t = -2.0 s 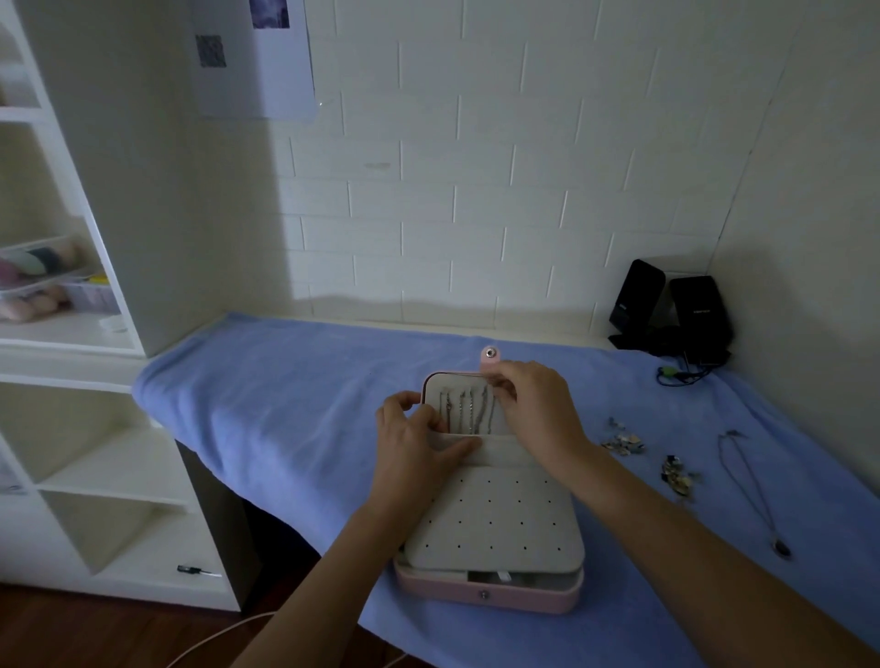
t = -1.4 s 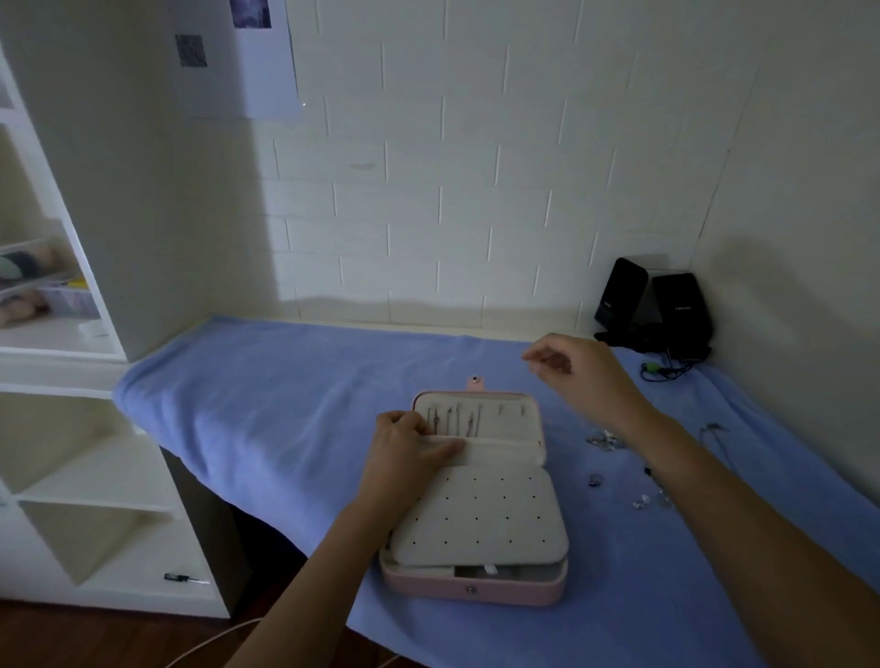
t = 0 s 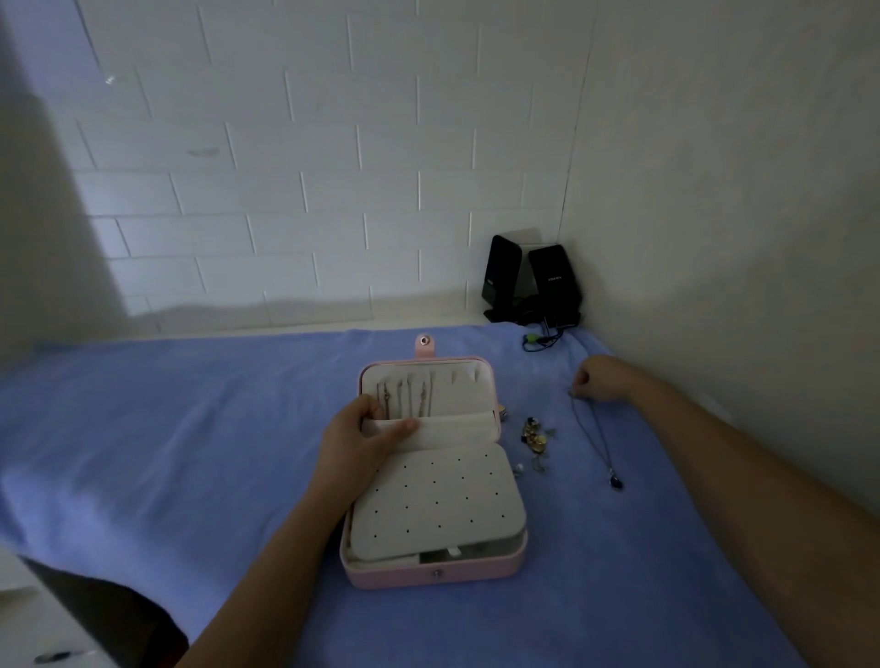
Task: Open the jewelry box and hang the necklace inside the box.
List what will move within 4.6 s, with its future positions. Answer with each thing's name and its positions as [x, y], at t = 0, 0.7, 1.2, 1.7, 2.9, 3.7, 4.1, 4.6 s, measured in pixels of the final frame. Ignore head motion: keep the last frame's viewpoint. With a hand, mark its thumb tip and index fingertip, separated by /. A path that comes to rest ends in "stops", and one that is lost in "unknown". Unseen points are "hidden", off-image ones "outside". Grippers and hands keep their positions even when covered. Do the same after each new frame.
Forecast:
necklace with dark pendant: [595, 438] [591, 425] [569, 394] [498, 332] [391, 340] [363, 319] [373, 327] [410, 362]
right hand: [571, 386]/[577, 396] [558, 341]/[565, 345] [533, 312]/[538, 317] [498, 284]/[498, 277] [411, 285]/[417, 280] [401, 252]/[405, 248] [408, 266]/[411, 261] [430, 310]/[429, 310]

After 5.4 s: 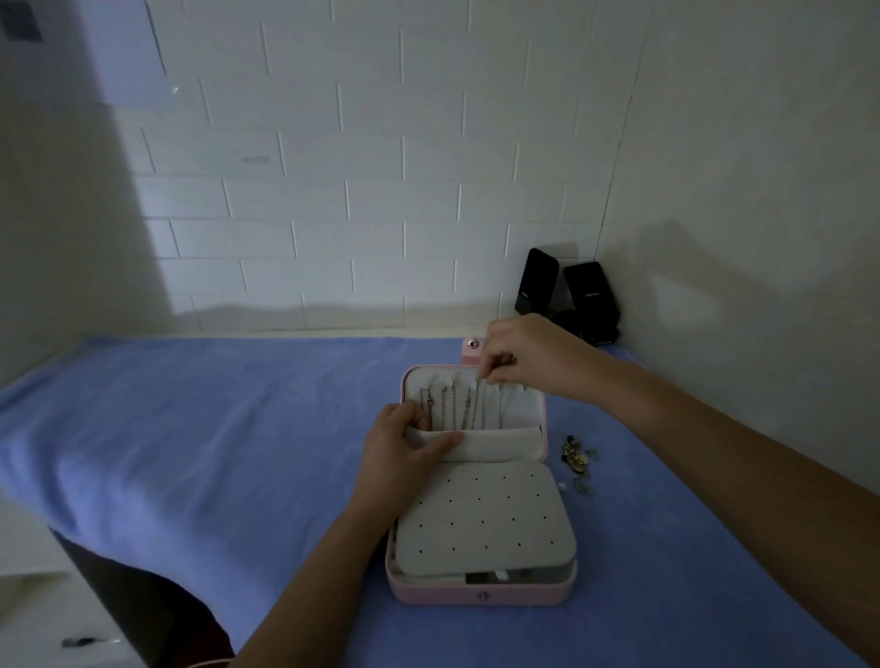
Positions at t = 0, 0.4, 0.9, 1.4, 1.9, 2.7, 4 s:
pink jewelry box: [480, 496] [480, 496] [481, 496] [478, 494] [380, 467] [234, 493] [378, 496]
necklace with dark pendant: [492, 404] [496, 404] [497, 407] [494, 405] [404, 372] [282, 404] [392, 400]
thin silver chain necklace: hidden hidden hidden hidden hidden [405, 476] [464, 395]
left hand: [455, 430]/[421, 436] [454, 431]/[422, 435] [455, 431]/[423, 436] [452, 430]/[418, 436] [366, 398]/[339, 417] [235, 432]/[225, 452] [363, 429]/[315, 439]
right hand: [486, 380]/[482, 380] [486, 372]/[489, 373] [491, 369]/[501, 371] [507, 367]/[495, 364] [536, 394]/[534, 400] [419, 421]/[407, 397] [455, 324]/[448, 349]

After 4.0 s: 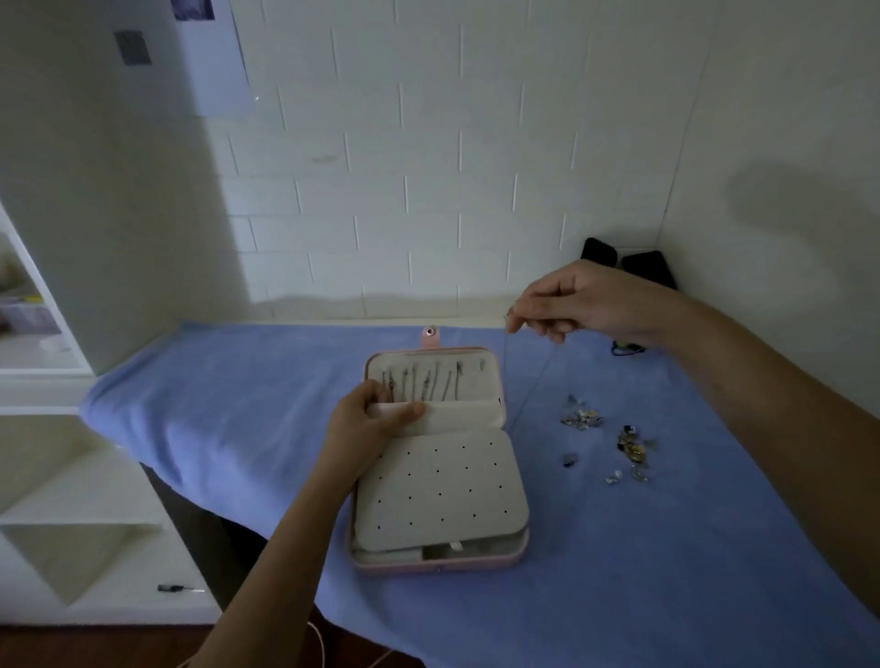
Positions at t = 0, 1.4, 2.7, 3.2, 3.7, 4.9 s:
pink jewelry box: [439, 470] [476, 492] stops
necklace with dark pendant: [452, 381] [500, 402] stops
thin silver chain necklace: [523, 379] [517, 314] [520, 325] [522, 347] [522, 382] [520, 399]
left hand: [425, 407]/[381, 415] [460, 429]/[425, 432] stops
right hand: [516, 308]/[509, 333] [504, 199]/[492, 222] [520, 235]/[508, 232] [518, 270]/[506, 265] [514, 338]/[509, 333] [514, 375]/[513, 369]

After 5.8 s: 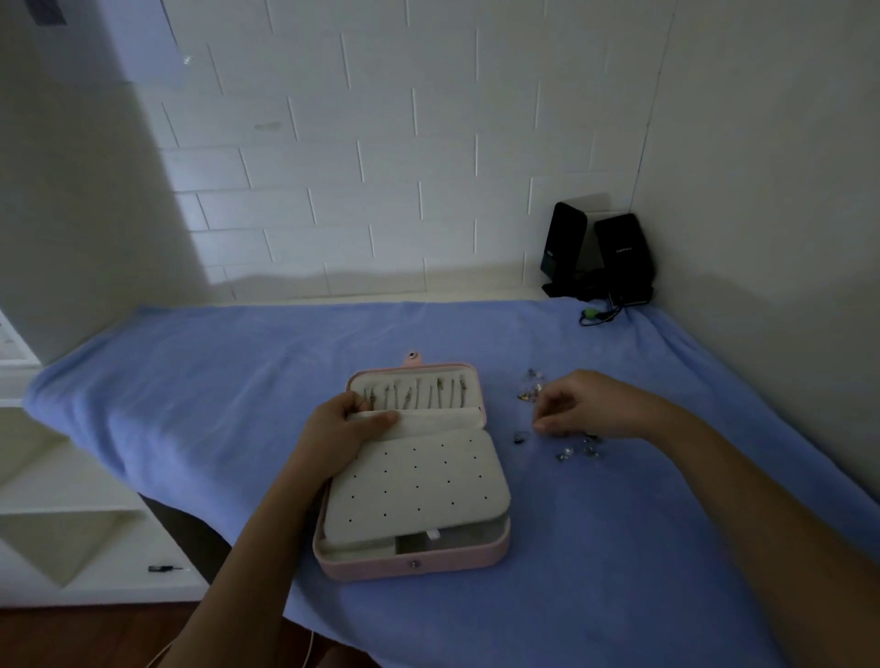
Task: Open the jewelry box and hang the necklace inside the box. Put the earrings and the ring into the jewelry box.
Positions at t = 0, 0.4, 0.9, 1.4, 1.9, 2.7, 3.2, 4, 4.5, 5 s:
pink jewelry box: [414, 472] [427, 506] [438, 503] [442, 516] [451, 496] [443, 499] [457, 510] [453, 484] [458, 500] [458, 500]
necklace with dark pendant: [436, 394] [420, 418] [412, 432] [418, 458] [424, 445] hidden hidden hidden hidden hidden
thin silver chain necklace: [458, 393] [444, 411] [435, 424] [439, 450] [445, 438] hidden hidden hidden hidden hidden
pearl drop earring: [565, 453] [563, 456] [518, 439] [501, 434] [494, 428] [482, 419] [482, 413] [481, 403] [420, 463] [411, 446]
left hand: [394, 411]/[364, 422] [370, 447]/[359, 462] [361, 472]/[360, 448] [429, 613]/[425, 499] [444, 544]/[457, 474] [371, 404]/[342, 422] [378, 447]/[373, 452] [364, 406]/[359, 399] [420, 470]/[419, 466] [406, 451]/[413, 458]
right hand: [532, 426]/[534, 426] [568, 469]/[562, 461] [518, 435]/[518, 435] [501, 441]/[507, 438] [502, 426]/[490, 437] [492, 417]/[483, 413] [490, 422]/[480, 419] [486, 407]/[477, 398] [410, 456]/[412, 452] [410, 444]/[409, 442]

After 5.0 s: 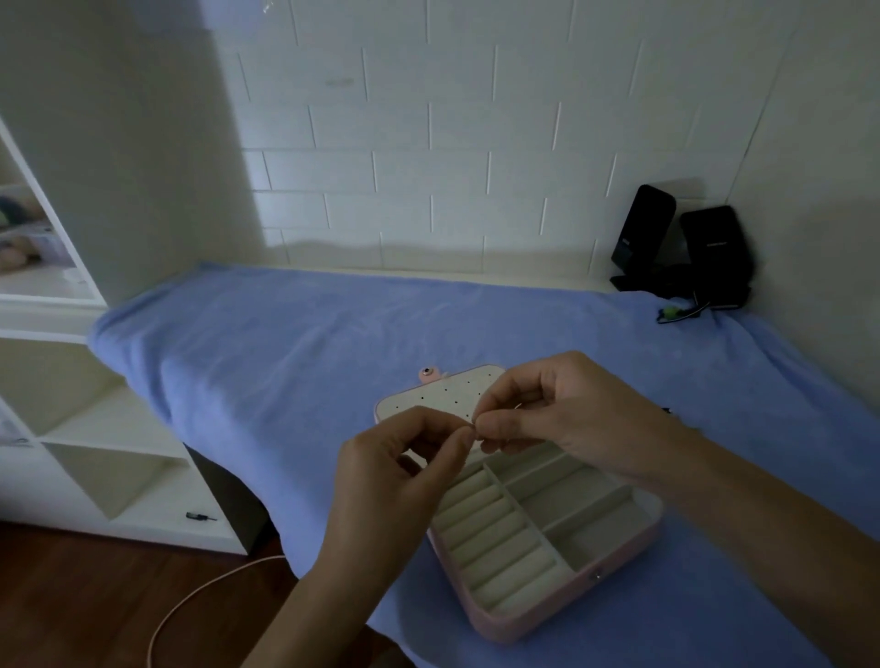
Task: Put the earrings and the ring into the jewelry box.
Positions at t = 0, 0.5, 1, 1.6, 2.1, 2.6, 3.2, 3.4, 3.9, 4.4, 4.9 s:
pink jewelry box: [517, 499] [517, 499] [517, 499] [517, 499] [517, 499] [517, 499] [517, 499] [517, 499] [513, 490] [519, 481] [521, 477]
pearl drop earring: [474, 428] [491, 478] [482, 482] [481, 490] [485, 483] [489, 479] [486, 465] stops
pearl drop earring: hidden hidden hidden hidden hidden hidden hidden hidden [617, 403] [608, 393] [619, 368]
left hand: [468, 434]/[478, 443] [470, 492]/[480, 490] [480, 495]/[498, 468] [467, 496]/[481, 478] [470, 496]/[483, 476] [484, 512]/[501, 472] [487, 479]/[498, 488] [480, 488]/[496, 488] [485, 477]/[486, 476] [458, 460]/[487, 446] [478, 432]/[486, 425]
right hand: [475, 427]/[473, 424] [488, 466]/[496, 478] [474, 468]/[482, 479] [467, 470]/[478, 487] [470, 462]/[492, 461] [472, 461]/[497, 455] [615, 369]/[607, 366] [617, 389]/[610, 386] [620, 410]/[605, 399] [611, 397]/[600, 390] [618, 379]/[611, 360]

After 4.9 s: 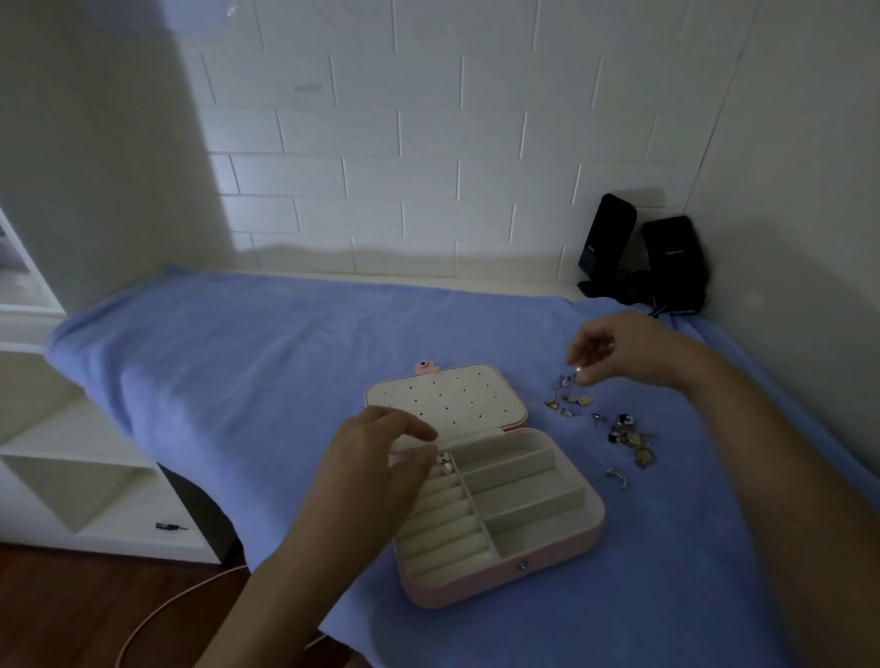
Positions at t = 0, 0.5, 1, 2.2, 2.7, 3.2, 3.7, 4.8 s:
pearl drop earring: [576, 375] [469, 370] [435, 389] [414, 444] [419, 459] [426, 465] [426, 480] [421, 471]
left hand: [436, 441]/[444, 434] [477, 387]/[483, 378] [426, 412]/[438, 391] [414, 442]/[417, 436] [417, 452]/[423, 448] [407, 456]/[412, 428] [400, 460]/[412, 449] [407, 469]/[417, 470]
right hand: [576, 385]/[569, 367] [477, 373]/[467, 363] [430, 386]/[424, 387] [414, 443]/[411, 431] [419, 458]/[421, 443] [431, 469]/[425, 460] [429, 480]/[428, 471] [426, 468]/[419, 462]

